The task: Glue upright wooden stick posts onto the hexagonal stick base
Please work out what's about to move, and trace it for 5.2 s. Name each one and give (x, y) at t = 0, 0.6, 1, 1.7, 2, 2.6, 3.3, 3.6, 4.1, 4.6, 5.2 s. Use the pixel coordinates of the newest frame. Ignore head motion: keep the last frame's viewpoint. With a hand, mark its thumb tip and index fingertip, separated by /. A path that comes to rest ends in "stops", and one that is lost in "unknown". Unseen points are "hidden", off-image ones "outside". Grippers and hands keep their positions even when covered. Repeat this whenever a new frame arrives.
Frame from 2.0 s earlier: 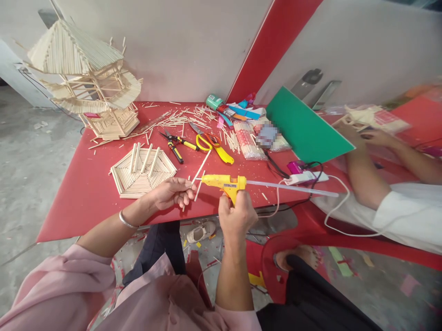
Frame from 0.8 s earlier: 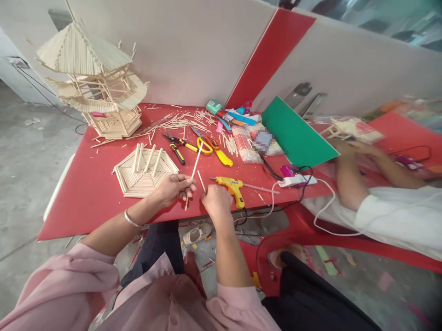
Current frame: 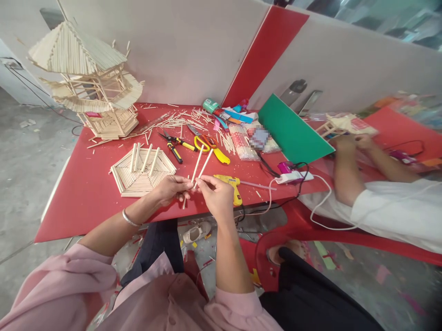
glued wooden stick post: (198, 164) (198, 166) (201, 167) (203, 173) (203, 174) (204, 173) (203, 174) (202, 175) (204, 175) (203, 171) (183, 150)
left hand: (196, 185)/(193, 190) (197, 186)/(195, 189) (198, 188)/(195, 190) (199, 191)/(195, 194) (198, 189)/(197, 196) (197, 190)/(195, 195) (201, 195)/(195, 196) (203, 194)/(196, 197) (202, 192)/(197, 197) (200, 191)/(197, 194) (188, 171)/(186, 173)
right hand: (198, 179)/(196, 180) (198, 179)/(197, 178) (198, 179)/(197, 178) (209, 150)/(208, 149) (209, 151)/(209, 149) (210, 151)/(210, 149) (210, 152)/(210, 150) (208, 152)/(207, 151) (210, 152)/(212, 157) (230, 142)/(214, 151) (190, 190)/(192, 189)

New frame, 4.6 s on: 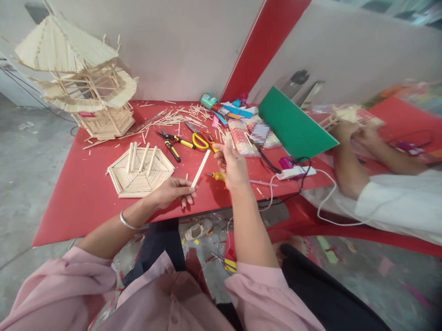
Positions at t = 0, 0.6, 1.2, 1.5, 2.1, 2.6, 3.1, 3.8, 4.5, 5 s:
glued wooden stick post: (200, 169) (179, 148) (192, 162) (196, 165) (197, 167) (199, 172) stops
thin wooden stick: hidden (185, 190) (201, 173) (202, 166) (200, 167) (202, 172) (203, 177) (205, 179) hidden hidden
left hand: (198, 190)/(195, 193) (185, 170)/(183, 172) (193, 183)/(192, 185) (196, 188)/(193, 190) (197, 191)/(194, 193) (198, 194)/(194, 198) (199, 199)/(195, 201) (198, 186)/(198, 195) (198, 192)/(199, 194) (199, 192)/(198, 194)
right hand: (227, 139)/(212, 148) (188, 189)/(191, 188) (201, 174)/(201, 173) (201, 167)/(201, 166) (199, 169)/(198, 170) (206, 160)/(206, 153) (209, 155)/(204, 152) (210, 152)/(207, 150) stops

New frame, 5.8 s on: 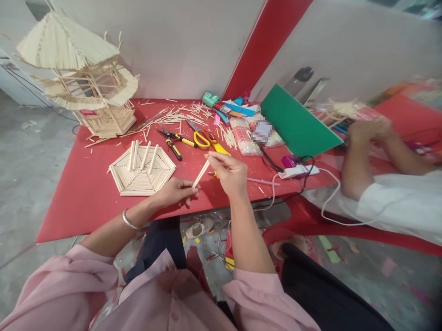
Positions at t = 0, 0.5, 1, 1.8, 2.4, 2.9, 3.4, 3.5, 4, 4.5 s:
glued wooden stick post: (201, 174) (200, 176) (192, 183) (194, 184) (194, 181) (194, 184) stops
left hand: (201, 190)/(198, 195) (197, 187)/(199, 185) (196, 181)/(196, 185) (194, 181)/(196, 178) (193, 181)/(195, 177) unknown
right hand: (210, 158)/(208, 153) (202, 172)/(204, 159) (194, 177)/(189, 174) (195, 178)/(190, 174) (201, 179)/(190, 172) (205, 182)/(186, 174) (207, 180)/(189, 174) (206, 180)/(189, 173) (199, 180)/(193, 177) (196, 179)/(191, 179)

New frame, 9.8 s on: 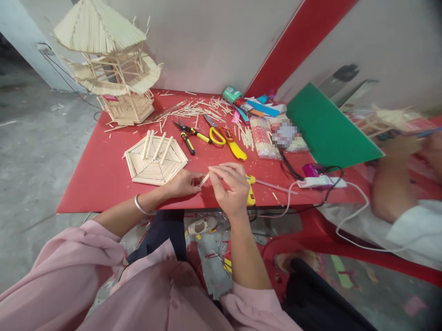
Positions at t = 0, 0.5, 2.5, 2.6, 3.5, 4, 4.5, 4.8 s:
glued wooden stick post: (205, 179) (207, 176) hidden hidden (195, 179) (148, 143) (154, 147) (154, 147)
left hand: (199, 188)/(201, 188) (205, 191)/(209, 182) (192, 172)/(191, 170) (192, 170)/(192, 169) (200, 168)/(194, 180) (148, 154)/(154, 153) unknown
right hand: (213, 173)/(207, 170) (217, 168)/(218, 157) (159, 133)/(163, 132) unknown

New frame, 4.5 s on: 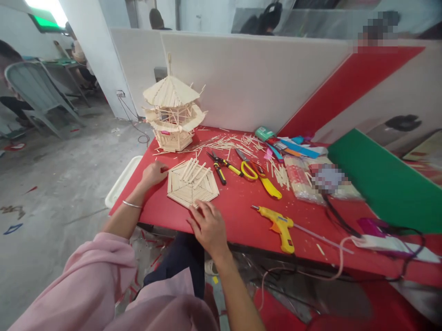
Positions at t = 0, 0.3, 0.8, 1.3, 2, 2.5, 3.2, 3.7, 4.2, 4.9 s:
bunch of loose wooden sticks: (175, 165) (175, 165) (183, 160) (183, 147) (201, 168) (195, 159) (281, 221) (273, 213) (251, 198) (249, 202)
right hand: (193, 216)/(193, 205) (194, 218)/(192, 214) (194, 218)/(191, 213) (193, 219)/(193, 210) (194, 218)/(194, 211) (198, 208)/(212, 194) (250, 204)/(242, 202) (245, 203)/(237, 200) (244, 199)/(241, 194) (246, 196)/(242, 192)

